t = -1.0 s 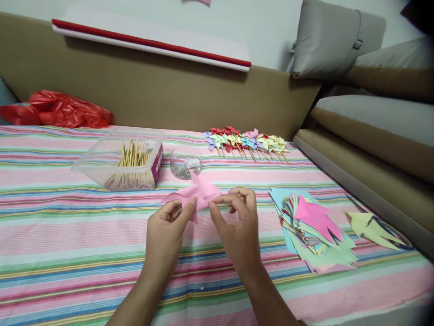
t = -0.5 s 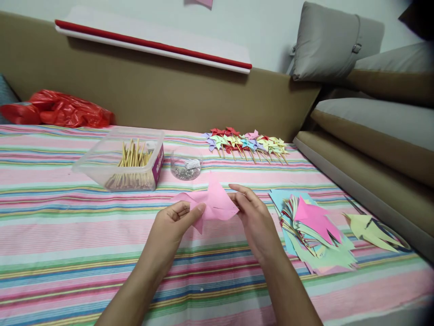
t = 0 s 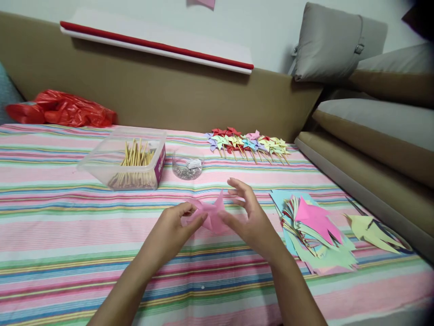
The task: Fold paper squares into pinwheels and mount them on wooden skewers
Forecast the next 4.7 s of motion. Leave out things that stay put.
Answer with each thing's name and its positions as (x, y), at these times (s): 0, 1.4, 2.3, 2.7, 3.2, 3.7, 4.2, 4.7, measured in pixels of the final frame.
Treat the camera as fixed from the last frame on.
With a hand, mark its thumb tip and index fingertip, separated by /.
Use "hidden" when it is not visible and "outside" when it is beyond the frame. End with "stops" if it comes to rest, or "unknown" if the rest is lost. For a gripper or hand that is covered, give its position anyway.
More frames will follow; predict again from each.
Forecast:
light pink paper pinwheel: (210, 214) (214, 198) (195, 197) (197, 195) (203, 197) (204, 197) (203, 197) (210, 206)
left hand: (209, 213)/(202, 223) (216, 210)/(212, 208) (195, 197)/(191, 205) (200, 199)/(194, 210) (205, 202)/(202, 212) (206, 203)/(201, 215) (206, 203)/(201, 216) (208, 210)/(206, 219)
right hand: (223, 209)/(233, 179) (216, 200)/(215, 213) (217, 214)/(203, 210) (214, 207)/(209, 207) (214, 203)/(215, 208) (214, 204)/(216, 207) (213, 205)/(221, 193) (212, 209)/(207, 201)

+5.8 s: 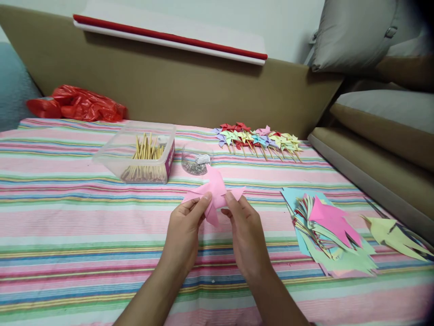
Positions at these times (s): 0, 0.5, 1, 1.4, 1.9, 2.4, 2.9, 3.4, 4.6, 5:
light pink paper pinwheel: (215, 193) (179, 176) (140, 171) (135, 171) (138, 171) (163, 172) (184, 217) (206, 219) (244, 231) (247, 232)
left hand: (212, 192)/(216, 198) (180, 178)/(180, 181) (139, 170)/(140, 174) (131, 173)/(132, 171) (135, 174)/(135, 169) (159, 171)/(164, 175) (183, 221)/(180, 221) (204, 222)/(202, 223) (245, 241)/(238, 249) (250, 242)/(246, 241)
right hand: (228, 193)/(222, 199) (258, 185)/(246, 187) (208, 158)/(205, 161) (184, 162)/(186, 159) (180, 163)/(183, 159) (250, 194)/(249, 199) (271, 249)/(264, 224) (265, 231)/(256, 222) (257, 250)/(249, 251) (257, 250)/(252, 251)

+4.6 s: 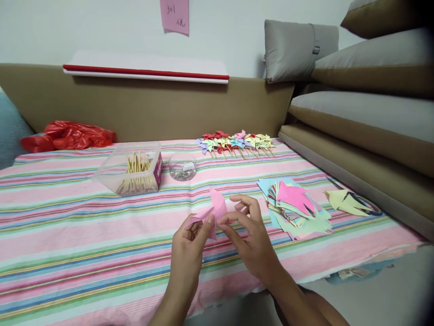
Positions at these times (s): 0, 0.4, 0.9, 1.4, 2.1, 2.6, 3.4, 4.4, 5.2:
light pink paper pinwheel: (214, 212) (217, 212) (218, 212) (218, 212) (220, 210) (223, 211) stops
left hand: (215, 218)/(212, 226) (218, 218)/(218, 219) (218, 220)/(217, 224) (218, 220)/(218, 224) (219, 220)/(219, 221) (223, 223)/(219, 233) (218, 224)/(219, 217) stops
right hand: (223, 223)/(219, 225) (224, 222)/(221, 225) (224, 222)/(222, 226) (224, 222)/(222, 226) (225, 219)/(224, 221) (227, 217)/(223, 209) (226, 217)/(222, 217) stops

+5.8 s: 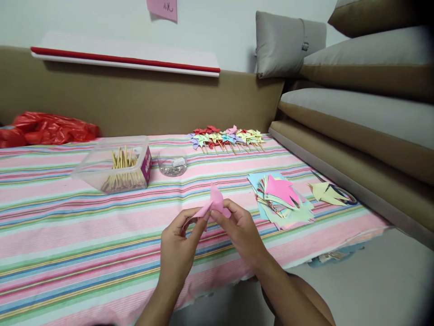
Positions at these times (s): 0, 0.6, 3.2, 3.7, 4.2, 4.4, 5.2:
light pink paper pinwheel: (213, 206) (213, 208) (205, 197) (208, 195) (215, 189) (221, 182) (231, 201)
wooden skewer: hidden hidden hidden hidden (104, 135) (138, 198) (202, 195)
small metal pin: hidden hidden (204, 197) (207, 196) (214, 191) (220, 184) hidden
right hand: (214, 212)/(211, 214) (214, 211)/(210, 212) (208, 196)/(205, 197) (211, 194)/(208, 196) (217, 187)/(214, 192) (222, 181)/(218, 183) (234, 192)/(227, 192)

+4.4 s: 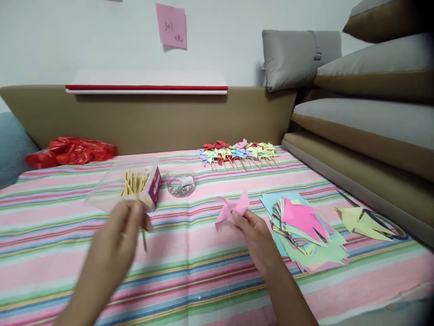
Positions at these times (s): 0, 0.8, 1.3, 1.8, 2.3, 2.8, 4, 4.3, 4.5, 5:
light pink paper pinwheel: (232, 210) (243, 243) (238, 253) (239, 258) (221, 278) (221, 274) (226, 272) (228, 273) (229, 275) (230, 231)
wooden skewer: (143, 234) (210, 230) (210, 233) (214, 239) (211, 244) (206, 247) (217, 260) (220, 262) (222, 263) (209, 245)
small metal pin: (231, 212) hidden hidden hidden hidden hidden hidden (227, 257) (228, 258) (229, 233)
left hand: (145, 206)/(148, 218) (208, 238)/(215, 237) (207, 239)/(214, 239) (208, 242)/(216, 250) (204, 249)/(211, 250) (194, 252)/(205, 253) (202, 268)/(215, 265) (202, 269)/(215, 265) (203, 270)/(216, 265) (207, 256)/(217, 238)
right hand: (234, 211)/(229, 210) (247, 231)/(240, 229) (246, 244)/(236, 244) (250, 253)/(241, 253) (227, 267)/(224, 270) (241, 260)/(225, 263) (237, 258)/(228, 262) (238, 259)/(230, 262) (237, 256)/(232, 261) (233, 232)/(230, 228)

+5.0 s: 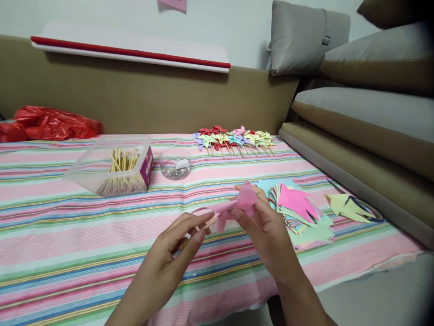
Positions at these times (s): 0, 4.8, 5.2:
light pink paper pinwheel: (231, 208) (238, 128) (238, 128)
bright pink cut paper sheet: (297, 202) (293, 193) (298, 197)
right hand: (234, 209)/(230, 205) (298, 201)/(287, 196) (307, 197)/(295, 188)

